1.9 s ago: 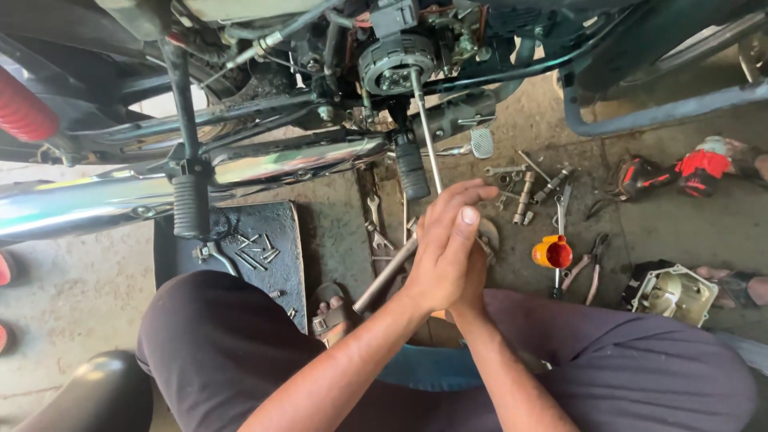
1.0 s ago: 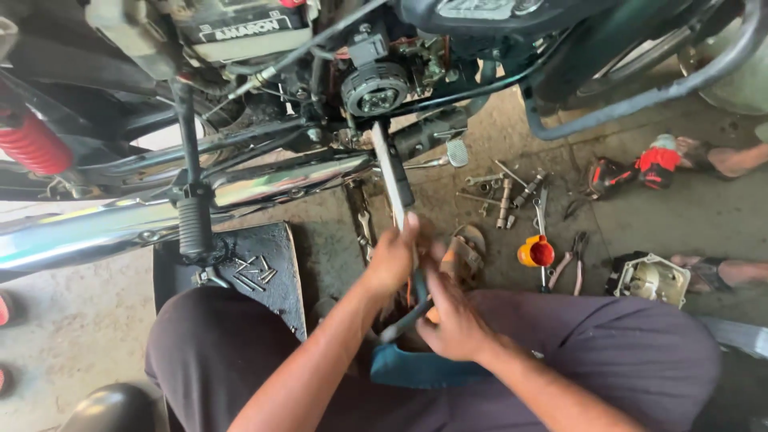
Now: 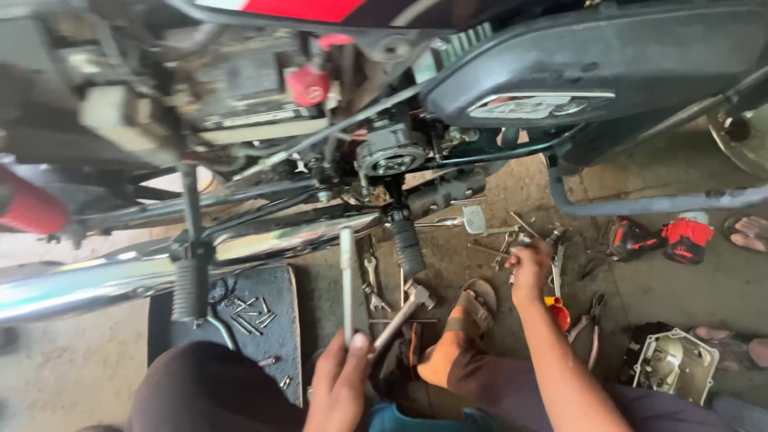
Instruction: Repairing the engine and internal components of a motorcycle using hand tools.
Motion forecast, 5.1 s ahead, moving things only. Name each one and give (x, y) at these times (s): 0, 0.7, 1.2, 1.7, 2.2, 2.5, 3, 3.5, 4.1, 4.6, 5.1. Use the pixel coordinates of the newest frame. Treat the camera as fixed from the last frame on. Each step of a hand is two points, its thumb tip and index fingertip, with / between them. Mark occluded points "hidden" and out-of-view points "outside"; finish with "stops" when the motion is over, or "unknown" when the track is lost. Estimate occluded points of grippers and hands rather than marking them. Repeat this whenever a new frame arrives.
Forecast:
L-shaped socket wrench with blue handle: (349, 330) (360, 336) (363, 330) (372, 323) (377, 326) (381, 319) (438, 283) (450, 269) (439, 267) stops
left hand: (358, 338)/(368, 351) (368, 350)/(382, 360) (368, 343)/(376, 359) (374, 329)/(382, 340) (377, 335)/(385, 340) (387, 325)/(389, 308) (439, 272)/(444, 266) (444, 235)/(441, 234) (375, 297)/(431, 290) (370, 307)/(448, 289) (373, 304)/(448, 287)
right hand: (516, 248)/(524, 238) (439, 139)/(444, 122) (436, 136)/(447, 122) (449, 164)/(447, 123) (451, 169)/(455, 123) (467, 184)/(470, 154) (429, 391)/(453, 310) (444, 336)/(459, 294) (440, 366)/(457, 275) (437, 354)/(450, 271) (435, 355)/(449, 268)

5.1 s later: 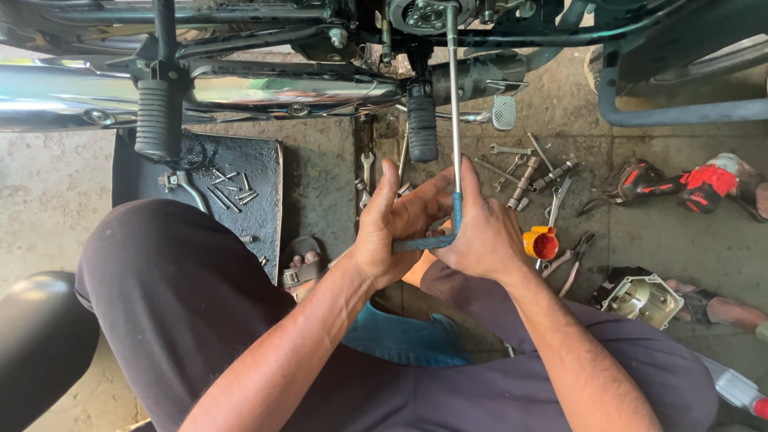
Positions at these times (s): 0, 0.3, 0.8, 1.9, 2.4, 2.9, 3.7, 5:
L-shaped socket wrench with blue handle: (456, 146) (455, 146) (457, 147) (429, 149) (424, 153) (418, 149) (418, 151) (430, 152)
left hand: (380, 162)/(464, 170) (383, 161)/(461, 169) (395, 162)/(462, 171) (427, 119)/(422, 123) (422, 118)/(416, 123) (347, 148)/(417, 171) (321, 144)/(397, 141) (434, 101)/(440, 92)
right hand: (431, 242)/(467, 150) (430, 241)/(465, 149) (430, 236)/(463, 149) (404, 241)/(444, 159) (403, 242)/(439, 159) (402, 243)/(434, 157) (395, 241)/(435, 154) (403, 243)/(443, 159)

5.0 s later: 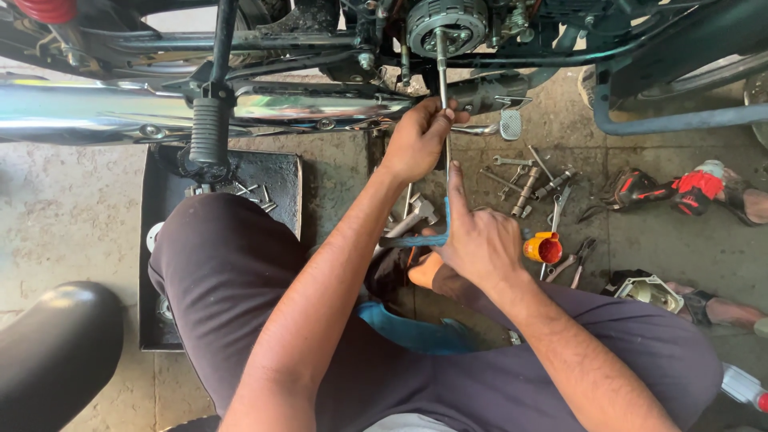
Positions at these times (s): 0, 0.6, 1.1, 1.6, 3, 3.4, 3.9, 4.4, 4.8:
left hand: (449, 112)/(454, 105) (376, 171)/(425, 186) (360, 169)/(440, 168) (351, 169)/(432, 158) (464, 120)/(462, 127) (424, 145)/(443, 158) (399, 158)/(463, 168) (410, 151)/(457, 164) (460, 150)/(458, 152)
right hand: (425, 238)/(460, 160) (447, 237)/(445, 227) (437, 245)/(441, 227) (434, 243)/(440, 229) (442, 229)/(457, 231) (433, 232)/(449, 227) (447, 237)/(444, 222) (440, 231)/(451, 227) (440, 228)/(449, 224)

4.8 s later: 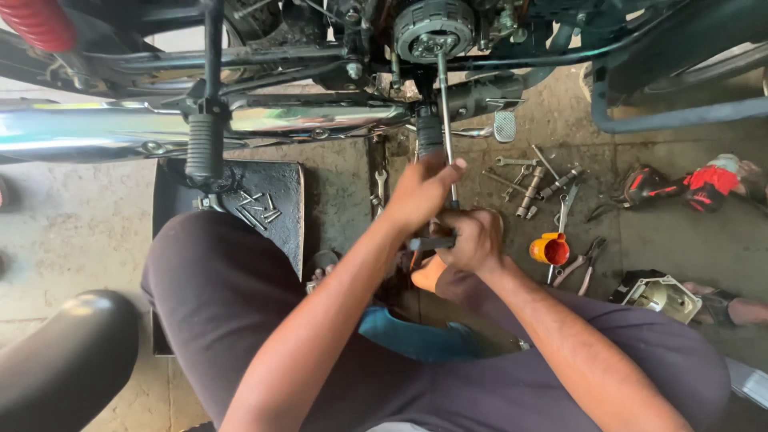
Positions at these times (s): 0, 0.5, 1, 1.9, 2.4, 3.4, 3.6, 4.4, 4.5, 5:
L-shaped socket wrench with blue handle: (450, 162) (452, 165) (452, 162) (450, 159) (452, 161) (450, 160) (449, 164) (446, 157) (446, 159) (428, 158)
left hand: (450, 152)/(450, 153) (450, 138)/(451, 127) (450, 132)/(452, 124) (373, 168)/(435, 176) (366, 167)/(435, 169) (380, 163)/(436, 163) (439, 149)/(449, 140) (441, 125)/(441, 107) (434, 134)/(435, 112) (328, 158)/(407, 153)
right hand: (434, 230)/(443, 226) (441, 234)/(444, 235) (439, 235)/(452, 227) (447, 241)/(448, 229) (446, 239)/(448, 229) (440, 237)/(445, 231) (442, 239)/(445, 236) (444, 240)/(443, 234) (446, 240)/(446, 232) (411, 243)/(411, 221)

